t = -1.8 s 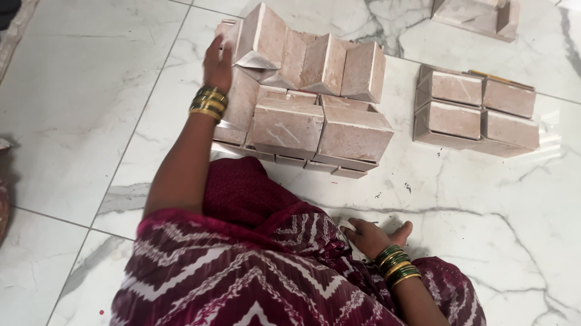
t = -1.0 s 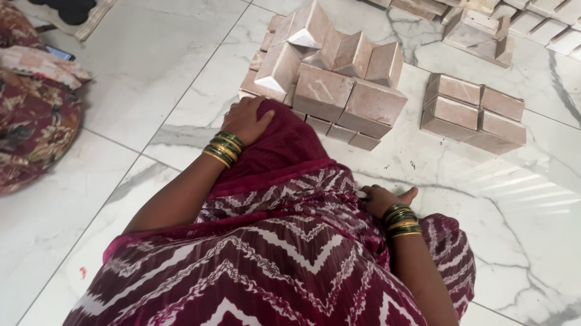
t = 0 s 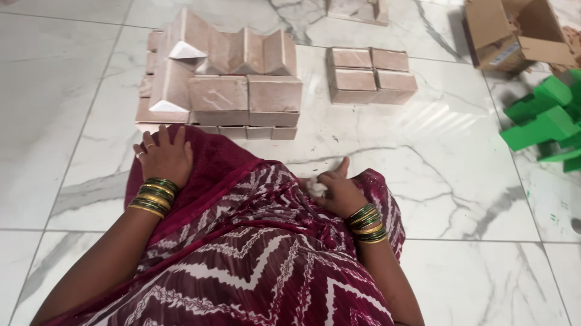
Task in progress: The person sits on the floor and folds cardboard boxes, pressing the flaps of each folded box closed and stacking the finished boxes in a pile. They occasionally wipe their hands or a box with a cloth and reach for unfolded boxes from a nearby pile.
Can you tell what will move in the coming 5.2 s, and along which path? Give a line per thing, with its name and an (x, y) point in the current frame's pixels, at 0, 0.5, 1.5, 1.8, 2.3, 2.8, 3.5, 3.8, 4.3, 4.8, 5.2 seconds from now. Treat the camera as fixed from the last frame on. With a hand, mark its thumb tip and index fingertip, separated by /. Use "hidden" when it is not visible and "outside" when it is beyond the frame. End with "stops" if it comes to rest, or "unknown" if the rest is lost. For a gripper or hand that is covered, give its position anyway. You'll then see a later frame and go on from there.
small off-white cloth: (315, 187) (316, 195) hidden hidden (359, 141) (345, 160) (325, 158) (310, 162) (292, 179) (294, 175) (334, 164)
pink marbled triangular box: (352, 96) (352, 96) (346, 100) (345, 108) (341, 139) (350, 141) (322, 139) (314, 144) (300, 156) stops
pink marbled triangular box: (354, 81) (354, 81) (354, 81) (353, 87) (350, 97) stops
left hand: (190, 146)/(181, 127) (272, 194)/(276, 180) (291, 199)/(291, 196) (293, 194)/(292, 193) (292, 193)/(292, 192) (296, 167)/(300, 164) (282, 186)/(281, 176) (271, 150)/(286, 158) (282, 175)/(291, 171) (287, 180)/(293, 164) (288, 173)/(295, 164)
right hand: (315, 199)/(317, 182) (315, 202)/(312, 186) (353, 111)/(354, 103) (352, 123)/(351, 117) (348, 152)/(355, 143) (339, 172)/(344, 158) (312, 166)/(317, 156) (304, 184)/(303, 162) (295, 195)/(285, 178) (297, 177)/(292, 166) (337, 158)/(341, 153)

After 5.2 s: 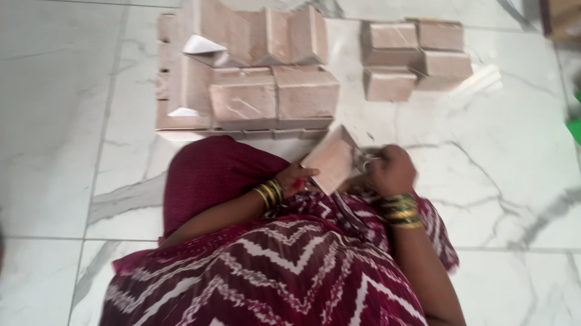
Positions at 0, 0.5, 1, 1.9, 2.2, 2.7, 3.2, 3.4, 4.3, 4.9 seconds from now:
small off-white cloth: (367, 164) (367, 175) (329, 198) stops
pink marbled triangular box: (332, 160) (352, 161) (261, 0) (251, 24) stops
left hand: (317, 171)/(322, 156) (317, 158)/(344, 176) (261, 40)/(243, 22) (257, 23)/(238, 23) (257, 23)/(237, 21) (261, 35)/(239, 19) (261, 38)/(240, 17) (261, 44)/(240, 17) (248, 63)/(258, 20) (243, 44)/(252, 23)
right hand: (371, 158)/(375, 151) (369, 153)/(361, 153) (326, 179)/(323, 178) (324, 182)/(327, 181) stops

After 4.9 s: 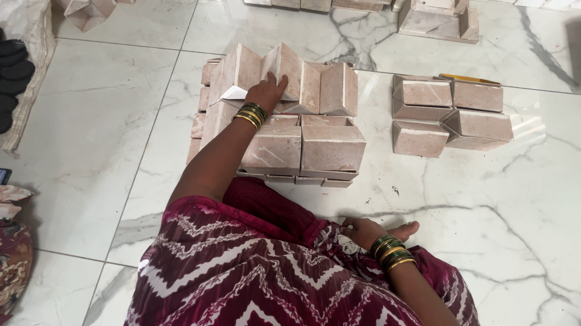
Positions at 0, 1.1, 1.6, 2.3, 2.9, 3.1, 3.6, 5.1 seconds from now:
small off-white cloth: (348, 243) (346, 241) (349, 236) (344, 214) (394, 198) (395, 198) (396, 199) (414, 219)
pink marbled triangular box: (419, 139) (419, 139) (419, 139) (419, 139) (419, 139) (418, 138) (384, 184) (388, 196)
left hand: (276, 89)/(287, 71) (278, 89)/(291, 72) (233, 129)/(221, 109) (348, 214)/(356, 209) (339, 216)/(347, 215) (340, 218)/(350, 219) (339, 223)/(348, 226) (345, 186)/(358, 193)
right hand: (342, 230)/(345, 227) (341, 229)/(344, 227) (346, 221)/(347, 220) (339, 226)/(341, 206) (385, 197)/(393, 191) (410, 160)/(413, 138) (399, 177)/(399, 170) (404, 206)/(416, 196)

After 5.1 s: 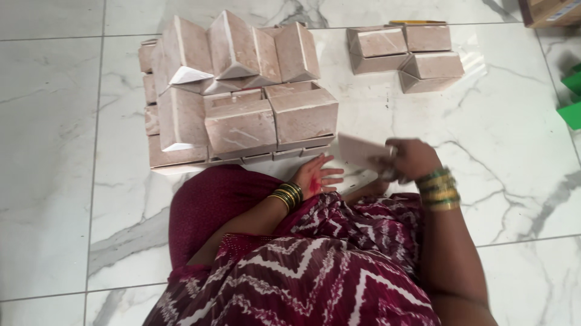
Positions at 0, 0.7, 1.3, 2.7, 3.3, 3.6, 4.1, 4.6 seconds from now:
small off-white cloth: (390, 168) (391, 204) (354, 180) (364, 191) (363, 189) (356, 199) (345, 216) (315, 204)
pink marbled triangular box: (365, 152) (350, 181) (354, 185) (332, 188) (344, 176) (369, 195) (356, 172) (300, 29)
left hand: (321, 152)/(334, 156) (325, 176)/(331, 169) (330, 186)/(336, 175) (307, 167)/(330, 171) (325, 183)/(337, 151) (342, 240)/(338, 151) (348, 226)/(328, 136) (288, 79)/outside
right hand: (380, 159)/(388, 147) (385, 207)/(383, 195) (352, 189)/(352, 179) (372, 168)/(365, 168) (361, 170)/(348, 169) (380, 171)/(346, 167) (379, 164)/(347, 156) (315, 204)/(316, 205)

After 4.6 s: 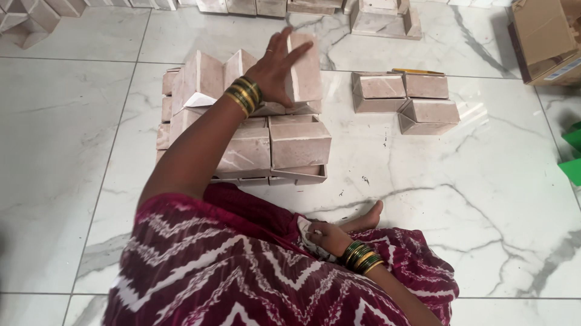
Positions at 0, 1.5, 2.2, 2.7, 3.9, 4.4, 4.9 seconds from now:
small off-white cloth: (310, 234) (307, 235) (313, 238) (330, 206) (322, 189) (339, 171) (346, 197)
pink marbled triangular box: (304, 70) (292, 86) (285, 79) stops
pink marbled triangular box: (300, 144) (300, 144) (300, 144) (303, 140) (282, 211) (279, 194) (318, 191)
open pink triangular box: (300, 173) (300, 173) (300, 173) (300, 173) (300, 161) stops
left hand: (292, 111)/(312, 39) (279, 114)/(305, 60) (299, 201)/(303, 196) (314, 161)/(318, 114) (280, 212)/(285, 182) (273, 186)/(293, 184) (318, 193)/(325, 186)
right hand: (310, 234)/(311, 235) (309, 243)/(311, 247) (311, 240)/(311, 235) (329, 198)/(337, 188) (319, 175)/(334, 152) (351, 158)/(352, 157) (311, 192)/(315, 173)

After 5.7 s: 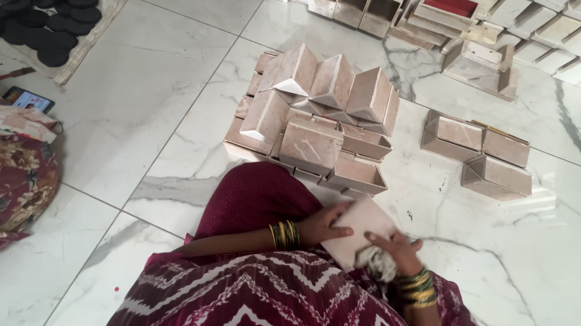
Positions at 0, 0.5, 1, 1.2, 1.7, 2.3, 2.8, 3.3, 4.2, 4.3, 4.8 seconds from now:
small off-white cloth: (375, 263) (396, 241) (386, 241) hidden hidden hidden hidden hidden hidden hidden (458, 266)
pink marbled triangular box: (360, 231) (379, 220) (359, 227) (355, 222) (386, 232) (418, 216) (408, 210) (426, 220) stops
pink triangular box with white streak: (310, 148) (310, 148) (313, 149) (312, 145) (337, 194) (376, 226) (371, 224) (357, 223) stops
open pink triangular box: (358, 174) (358, 174) (358, 174) (358, 174) (358, 174) (358, 174) (358, 174) (358, 174) (458, 217) (454, 226) (465, 228)
open pink triangular box: (365, 143) (365, 143) (365, 143) (365, 143) (365, 143) (365, 143) (365, 143) (360, 141) (460, 178) (453, 187) (446, 191)
open pink triangular box: (315, 121) (315, 121) (315, 121) (315, 121) (315, 121) (315, 121) (315, 121) (303, 125) (384, 168) (384, 174) (383, 177)
left hand: (351, 230)/(356, 202) (321, 146)/(298, 113) (297, 127)/(285, 128) (292, 125)/(285, 126) (313, 167)/(325, 163) (356, 248)/(368, 234) (346, 236)/(356, 239) (321, 150)/(339, 132) (428, 178)/(430, 179) (429, 187)/(429, 188) (422, 217)/(443, 200)
right hand: (370, 238)/(376, 226) (380, 246)/(385, 241) (368, 245)/(369, 244) (366, 241)/(366, 242) (405, 236)/(403, 235) (433, 237)/(427, 231) (414, 225)/(412, 224) (374, 204)/(382, 183) (450, 227)/(452, 229) (456, 236)/(457, 238) (466, 242)/(467, 242)

